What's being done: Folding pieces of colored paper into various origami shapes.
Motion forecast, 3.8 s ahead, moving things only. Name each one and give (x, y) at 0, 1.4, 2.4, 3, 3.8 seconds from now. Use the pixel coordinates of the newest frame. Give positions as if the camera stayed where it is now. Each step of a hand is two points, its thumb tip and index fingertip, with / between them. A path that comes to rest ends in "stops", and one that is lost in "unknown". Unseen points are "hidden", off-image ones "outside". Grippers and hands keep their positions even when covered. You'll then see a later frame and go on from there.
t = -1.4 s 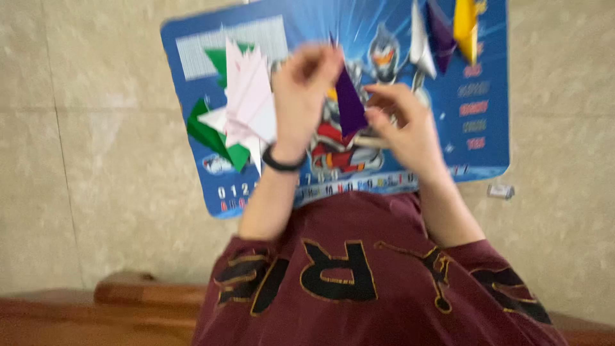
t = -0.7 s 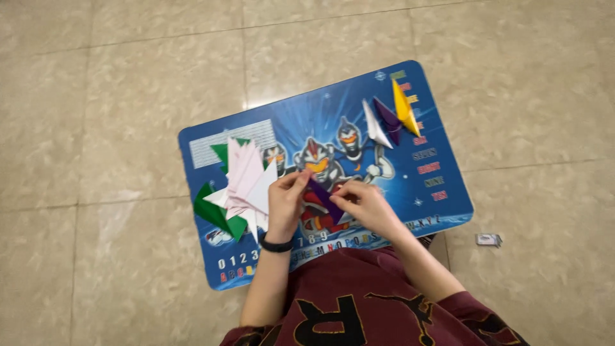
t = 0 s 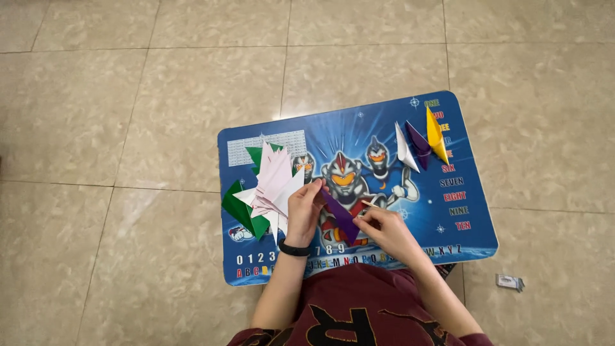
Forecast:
purple paper cone: (341, 215) (364, 205) (366, 210) (358, 218) (372, 200)
left hand: (316, 183)/(323, 183) (347, 212)/(349, 205) (361, 213)/(358, 202) (355, 213)/(355, 207) (353, 214)/(355, 209)
right hand: (356, 222)/(363, 227) (373, 201)/(371, 198) (369, 213)/(367, 204) (361, 220)/(361, 209) (367, 217)/(363, 207)

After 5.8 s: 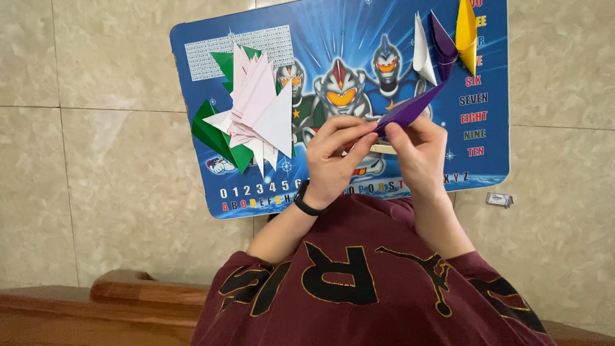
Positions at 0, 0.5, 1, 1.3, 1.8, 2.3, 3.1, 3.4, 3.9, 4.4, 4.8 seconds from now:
purple paper cone: (407, 111) (407, 112) (407, 113) (394, 108) (399, 116) (409, 117) (356, 95) (365, 98) (388, 117) (399, 121) (400, 124)
left hand: (373, 139)/(373, 124) (370, 135)/(370, 125) (374, 139)/(369, 123) (362, 135)/(362, 118) (359, 132)/(361, 121) (369, 136)/(370, 125) (327, 106)/(334, 99) (334, 110)/(337, 105) (351, 124)/(350, 117) (358, 132)/(358, 125) (362, 147)/(363, 121)
right hand: (392, 125)/(387, 119) (383, 128)/(382, 127) (384, 127)/(385, 125) (385, 132)/(383, 129) (376, 139)/(377, 131) (382, 130)/(384, 130) (369, 150)/(378, 130) (368, 151)/(376, 129) (383, 158)/(382, 123) (377, 160)/(377, 130) (375, 157)/(382, 130)

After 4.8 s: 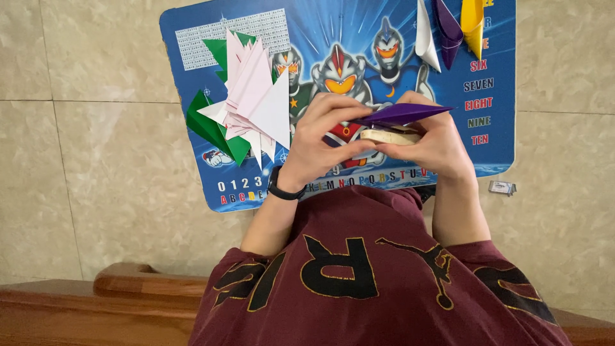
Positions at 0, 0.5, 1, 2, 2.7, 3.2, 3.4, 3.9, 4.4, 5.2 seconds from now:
purple paper cone: (404, 113) (396, 97) (364, 75) (411, 96) (370, 115) (387, 104) (416, 101) (360, 107) (368, 109) (357, 120)
left hand: (363, 138)/(364, 111) (372, 139)/(369, 91) (329, 100)/(338, 81) (364, 127)/(372, 115) (374, 84)/(381, 83) (372, 138)/(377, 123) (371, 134)/(373, 114) (358, 124)/(352, 104) (355, 128)/(343, 109) (367, 134)/(367, 137)
right hand: (378, 148)/(385, 120) (384, 138)/(389, 110) (379, 147)/(377, 115) (376, 128)/(384, 121) (366, 150)/(374, 146) (372, 146)/(378, 141) (385, 130)/(394, 124) (371, 144)/(376, 122) (380, 132)/(385, 116) (441, 60)/(461, 50)

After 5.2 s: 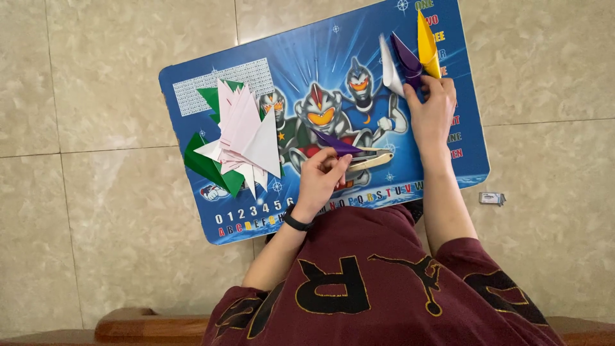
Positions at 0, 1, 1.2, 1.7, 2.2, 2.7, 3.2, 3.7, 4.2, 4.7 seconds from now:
purple paper cone: (338, 145) (349, 121) (351, 122) (352, 121) (351, 123) (352, 117) (413, 63) (406, 59) stops
purple paper cone: (408, 62) (357, 117) (355, 120) (356, 120) (355, 122) (354, 117) (413, 63) (406, 59) stops
purple paper triangle with white back: (264, 144) (264, 144) (264, 144) (264, 144) (264, 144) (264, 144) (264, 144) (264, 144) (256, 130) (238, 127)
left hand: (348, 157)/(349, 159) (362, 145)/(365, 136) (364, 146)/(366, 139) (365, 149)/(365, 140) (360, 150)/(364, 142) (361, 143)/(361, 138) (274, 142)/(276, 134) (280, 147)/(263, 132) (282, 149)/(265, 132) (254, 140)/(251, 137)
right hand: (407, 88)/(423, 78) (377, 132)/(382, 127) (375, 134)/(382, 130) (373, 141)/(381, 136) (372, 143)/(382, 138) (368, 146)/(379, 141) (417, 91)/(429, 83) (431, 97)/(437, 83) (430, 102)/(433, 93) (439, 101)/(440, 92)

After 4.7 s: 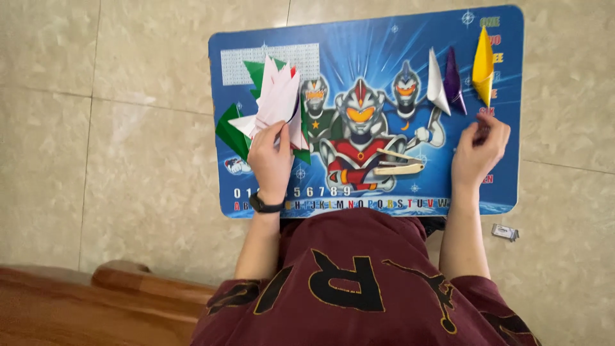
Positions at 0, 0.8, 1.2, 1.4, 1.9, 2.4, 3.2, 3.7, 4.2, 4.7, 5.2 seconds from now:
purple paper triangle with white back: (286, 108) (368, 152) (375, 148) (358, 146) (353, 149) (348, 134) (321, 147) (334, 142) (336, 155) (331, 161) (351, 162)
purple paper triangle with white back: (291, 111) (378, 140) (372, 134) (369, 142) (348, 140) (244, 142) (284, 114) stops
left hand: (285, 128)/(283, 124) (353, 152)/(353, 148) (347, 148)/(344, 151) (352, 147)/(343, 150) (340, 144)/(337, 128) (244, 134)/(237, 128) (328, 137)/(331, 135) (341, 141)/(345, 133) (341, 140)/(334, 136) (342, 142)/(330, 132) (366, 157)/(359, 114)
right hand: (474, 126)/(477, 117) (380, 147)/(372, 134) (377, 150)/(373, 135) (358, 163)/(357, 139) (366, 154)/(364, 142) (365, 135)/(365, 126) (332, 148)/(330, 130) (347, 151)/(354, 130) (354, 151)/(355, 139) (347, 163)/(348, 147) (379, 141)/(377, 137)

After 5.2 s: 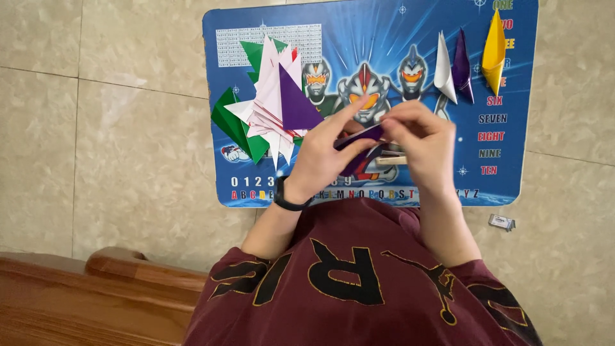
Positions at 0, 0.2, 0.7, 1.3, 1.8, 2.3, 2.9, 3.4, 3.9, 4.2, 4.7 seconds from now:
purple paper triangle with white back: (360, 150) (364, 153) (366, 157) (368, 156) (369, 149) (382, 136) (373, 114) (363, 135) (354, 107) (354, 108) (384, 84)
left hand: (372, 144)/(368, 98) (369, 145)/(371, 118) (372, 144)/(376, 128) (372, 144)/(375, 128) (366, 141)/(369, 126) (373, 146)/(376, 115) (365, 123)/(365, 93) (371, 108)/(372, 104) (334, 81)/(342, 77) (329, 78)/(336, 77) (398, 133)/(392, 94)
right hand: (385, 126)/(383, 122) (395, 121)/(392, 115) (392, 122)/(390, 122) (391, 122)/(393, 125) (401, 120)/(396, 112) (409, 109)/(406, 111) (388, 106)/(385, 107) (376, 125)/(380, 120) (386, 128)/(388, 123) (392, 125)/(391, 122) (408, 108)/(404, 106)

